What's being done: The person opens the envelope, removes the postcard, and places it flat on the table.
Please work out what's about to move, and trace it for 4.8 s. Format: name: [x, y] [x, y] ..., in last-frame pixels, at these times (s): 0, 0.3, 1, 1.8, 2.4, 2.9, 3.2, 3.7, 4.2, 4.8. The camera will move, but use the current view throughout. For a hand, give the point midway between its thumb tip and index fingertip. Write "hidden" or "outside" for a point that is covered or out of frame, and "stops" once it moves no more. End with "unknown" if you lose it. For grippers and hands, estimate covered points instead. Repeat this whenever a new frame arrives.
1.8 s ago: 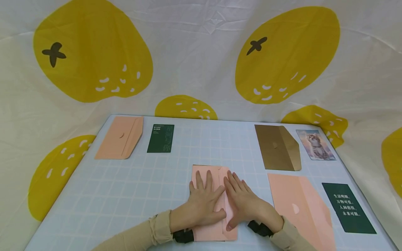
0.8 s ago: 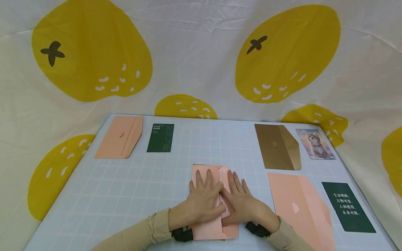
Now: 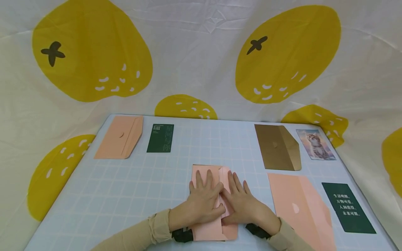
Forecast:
dark green postcard with white text: hidden hidden [222, 200] [226, 200] [228, 200] [228, 200] [228, 200] [228, 200] [228, 200] [237, 200]
right hand: [218, 204] [218, 204] [219, 204] [231, 199] [234, 185] [234, 183] [234, 184] [231, 181] [229, 190] [242, 190]

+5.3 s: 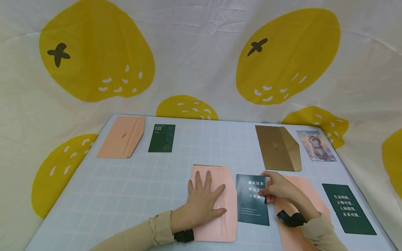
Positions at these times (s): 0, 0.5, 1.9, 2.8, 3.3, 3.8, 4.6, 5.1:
pink envelope: [213, 203] [212, 203] [210, 193] [207, 168] [206, 156] hidden hidden [204, 142]
dark green postcard with white text: [252, 199] [255, 199] [252, 194] [247, 174] [243, 161] [240, 151] [239, 147] [238, 144]
left hand: [225, 200] [224, 199] [217, 208] [212, 181] [210, 167] unknown
right hand: [257, 189] [262, 187] [252, 207] [247, 186] [241, 171] [239, 160] [236, 155] [236, 153]

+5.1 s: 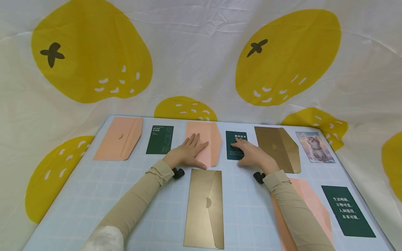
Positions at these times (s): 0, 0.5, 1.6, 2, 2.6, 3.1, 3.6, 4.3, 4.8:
right hand: [235, 154] [235, 154] [233, 151] [226, 167] [210, 209] [208, 210] [208, 209] [219, 208] [229, 207]

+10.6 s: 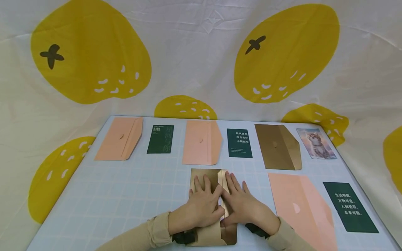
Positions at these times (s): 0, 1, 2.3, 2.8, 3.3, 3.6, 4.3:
right hand: [218, 205] [227, 204] [226, 187] stops

